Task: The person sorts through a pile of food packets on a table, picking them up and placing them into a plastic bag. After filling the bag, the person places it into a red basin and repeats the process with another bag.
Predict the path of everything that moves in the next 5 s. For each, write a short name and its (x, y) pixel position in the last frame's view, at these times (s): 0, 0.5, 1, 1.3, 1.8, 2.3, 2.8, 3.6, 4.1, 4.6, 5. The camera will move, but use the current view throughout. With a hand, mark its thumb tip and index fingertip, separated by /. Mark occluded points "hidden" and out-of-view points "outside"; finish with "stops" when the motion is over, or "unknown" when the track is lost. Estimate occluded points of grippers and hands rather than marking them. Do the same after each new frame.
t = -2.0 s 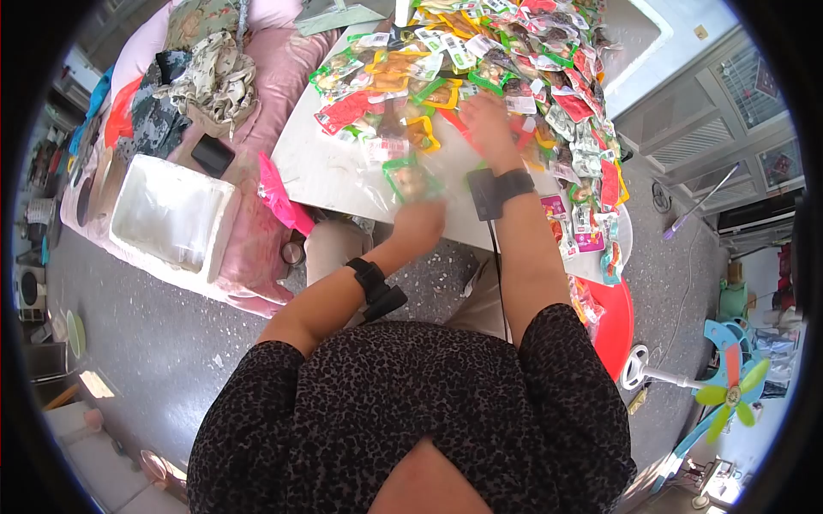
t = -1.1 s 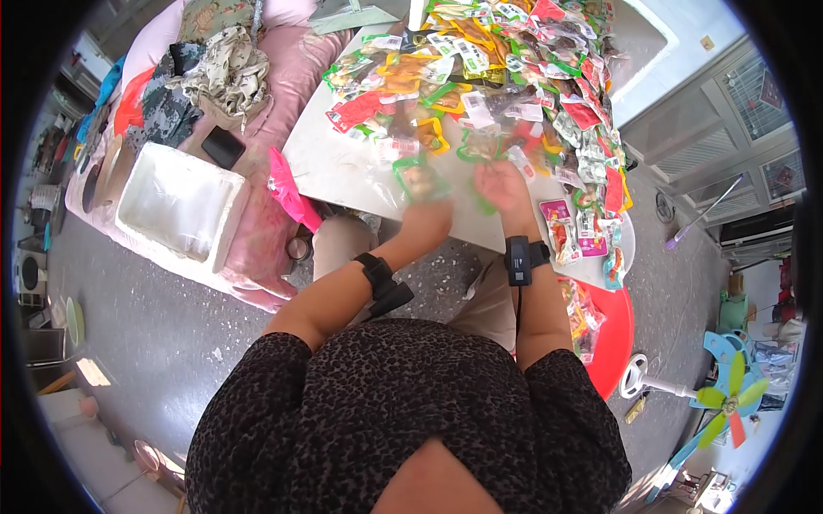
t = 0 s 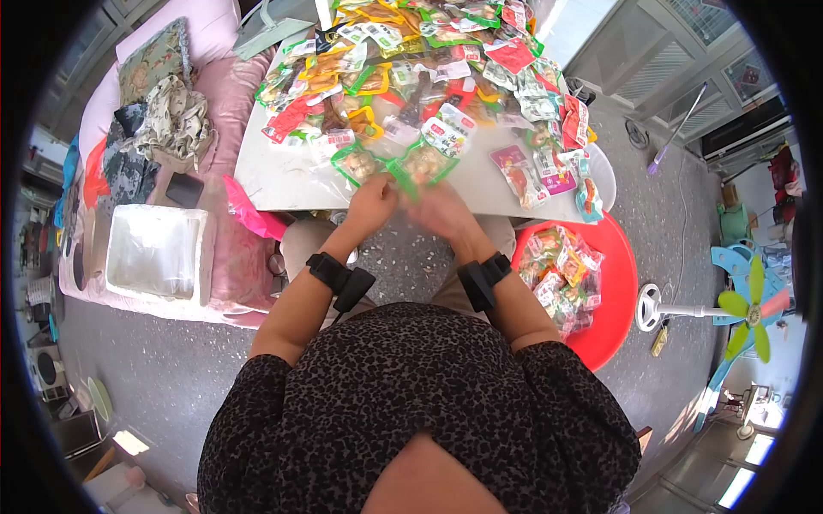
clear plastic bag: (356, 164) (351, 166) (354, 168) (359, 168) (361, 169) (364, 174) (366, 171) (373, 164) stops
green-edged snack packet with white label: (431, 150) (426, 155) (436, 194) (455, 186) (451, 193) (431, 179) (383, 173) hidden hidden hidden hidden
red snack packet with white lettering strip: (575, 123) (575, 123) (575, 123) (575, 123) (575, 123) (575, 123) (575, 123) (570, 121) (564, 117) (545, 120) (536, 132)
left hand: (393, 194)/(392, 184) (392, 174)/(397, 165) (397, 190)/(402, 185) (404, 205)/(394, 182) (394, 192)/(389, 196) (419, 191)/(411, 188) (424, 186)/(418, 184) (414, 191)/(413, 187) stops
right hand: (417, 187)/(412, 175) (405, 193)/(402, 176) (455, 185)/(450, 179) (475, 187)/(474, 179) (472, 194)/(470, 187) (442, 189)/(439, 181) (419, 181)/(415, 186) (585, 106)/(598, 112) (564, 107)/(578, 115) (543, 92)/(543, 102) (528, 90)/(534, 99)

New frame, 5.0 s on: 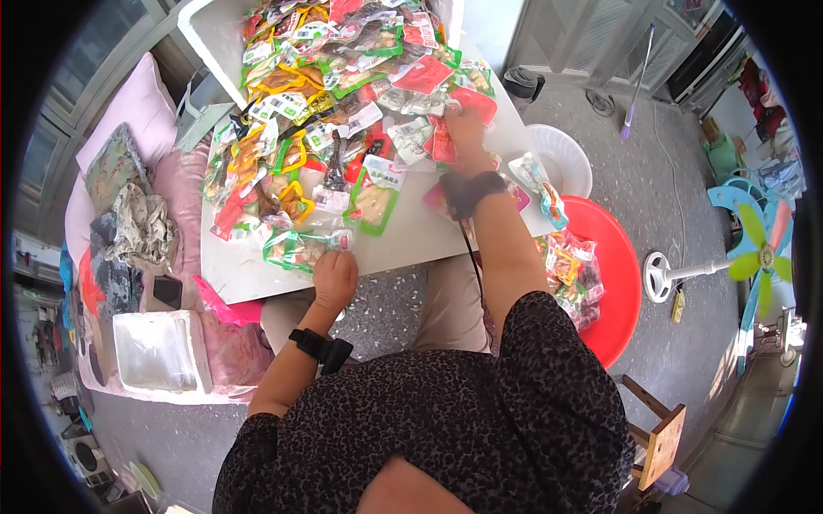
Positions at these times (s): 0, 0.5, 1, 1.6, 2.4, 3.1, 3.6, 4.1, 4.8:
clear plastic bag: (305, 247) (304, 250) (301, 250) (304, 242) (304, 240) (297, 246) (294, 251) (295, 260) (297, 262)
green-edged snack packet with white label: (475, 78) (475, 78) (475, 78) (477, 75) (493, 70) (475, 99) (354, 221) (372, 240) (355, 255)
red snack packet with white lettering strip: (442, 139) (399, 213) stops
red snack packet with white lettering strip: (473, 150) (455, 184) stops
left hand: (353, 262)/(350, 260) (351, 260)/(349, 258) (350, 260)/(347, 262) (350, 260)/(348, 255) (350, 260)/(348, 254) (346, 245)/(343, 244) (335, 247)/(336, 246) (340, 254)/(339, 252) (349, 271)/(342, 271)
right hand: (447, 109)/(459, 115) (393, 127)/(400, 125) (483, 115)/(482, 109) (489, 75)/(503, 72) (494, 67)/(495, 68) (490, 101)/(481, 90) (369, 221)/(368, 207) (389, 247)/(387, 237) (381, 242)/(375, 246)

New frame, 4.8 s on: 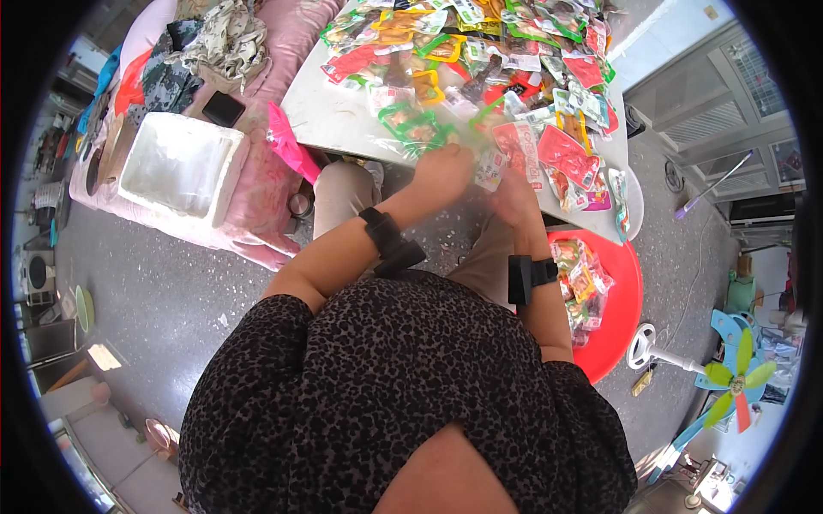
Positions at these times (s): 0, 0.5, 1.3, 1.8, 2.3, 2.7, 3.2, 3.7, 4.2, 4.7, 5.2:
clear plastic bag: (422, 132) (420, 127) (420, 125) (456, 125) (460, 128) (468, 130) (468, 132) (466, 131) (454, 128) (445, 123) (451, 121)
green-edged snack packet with white label: (473, 159) (434, 130) hidden hidden hidden hidden hidden hidden hidden hidden hidden
left hand: (467, 168)/(462, 164) (467, 168)/(462, 161) (435, 179)/(446, 162) (439, 111)/(441, 108) (426, 97)/(431, 98) (434, 101)/(436, 103) (434, 106)/(438, 108) (433, 99)/(439, 101) (420, 97)/(427, 102) (412, 89)/(420, 90) (401, 85)/(404, 84)
right hand: (499, 162)/(489, 163) (469, 144)/(467, 144) (476, 148)/(473, 143) (498, 137)/(505, 118) (501, 132)/(500, 131) (509, 124)/(509, 126) (505, 133)/(505, 132) (507, 150)/(511, 145) (494, 135)/(496, 116) (474, 144)/(476, 132) (495, 117)/(503, 123)

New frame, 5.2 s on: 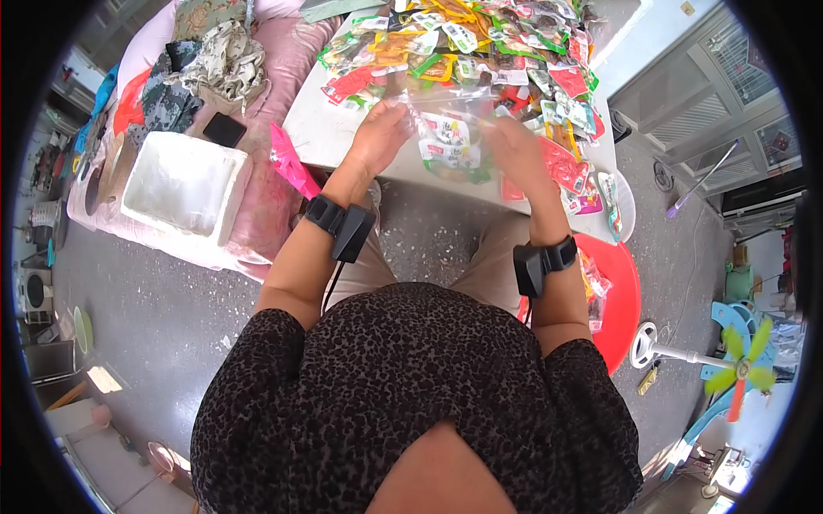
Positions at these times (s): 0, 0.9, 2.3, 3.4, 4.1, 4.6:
clear plastic bag: (450, 136) (458, 158) (602, 326) (571, 322) hidden hidden
left hand: (402, 104)/(405, 103) (426, 136)/(430, 129) (455, 223)/(458, 226) (439, 223)/(438, 223) (297, 173)/(295, 166) (211, 189)/(203, 186)
right hand: (490, 130)/(498, 135) (497, 149)/(495, 156) (617, 329)/(615, 330) (553, 317)/(553, 316) (516, 240)/(517, 233) (504, 235)/(504, 229)

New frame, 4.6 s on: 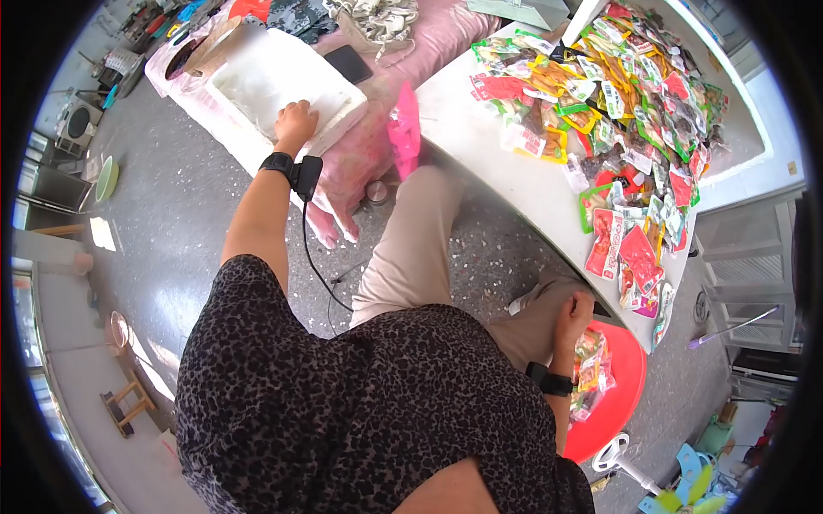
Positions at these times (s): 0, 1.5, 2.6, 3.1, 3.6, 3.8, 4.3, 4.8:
clear plastic bag: (276, 103) (506, 188) (512, 195) (507, 194) (525, 142) (543, 183) (532, 171) (531, 168)
left hand: (314, 112)/(306, 105) (528, 217)/(520, 217) (532, 239)/(531, 219) (524, 223)/(522, 221) (538, 190)/(533, 187) (535, 201)/(530, 197) (547, 200)/(545, 198) (553, 198)/(549, 195)
right hand: (572, 300)/(575, 295) (537, 215)/(529, 215) (546, 222)/(536, 223) (538, 220)/(533, 220) (547, 196)/(540, 194) (557, 217)/(553, 216) (591, 256)/(614, 251) (591, 268)/(606, 255)

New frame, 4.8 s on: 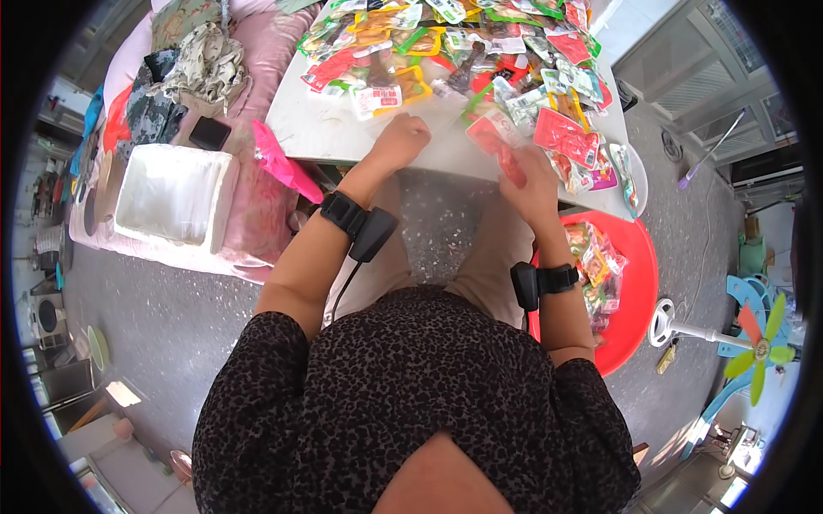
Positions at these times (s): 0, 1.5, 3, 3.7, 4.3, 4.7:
red snack packet with white lettering strip: (498, 146) (443, 134) (381, 151) stops
red snack packet with white lettering strip: (566, 137) (566, 137) (562, 135) (498, 157) (504, 161) (505, 160)
clear plastic bag: (390, 122) (376, 155) (385, 158) stops
left hand: (427, 136)/(423, 135) (429, 144)/(428, 147) (436, 157)/(435, 155) (438, 158)/(433, 158) stops
right hand: (506, 178)/(514, 156) (456, 151)/(472, 122) (587, 142)/(605, 137) (529, 190)/(528, 181) (533, 197)/(541, 189) (528, 186)/(528, 182)

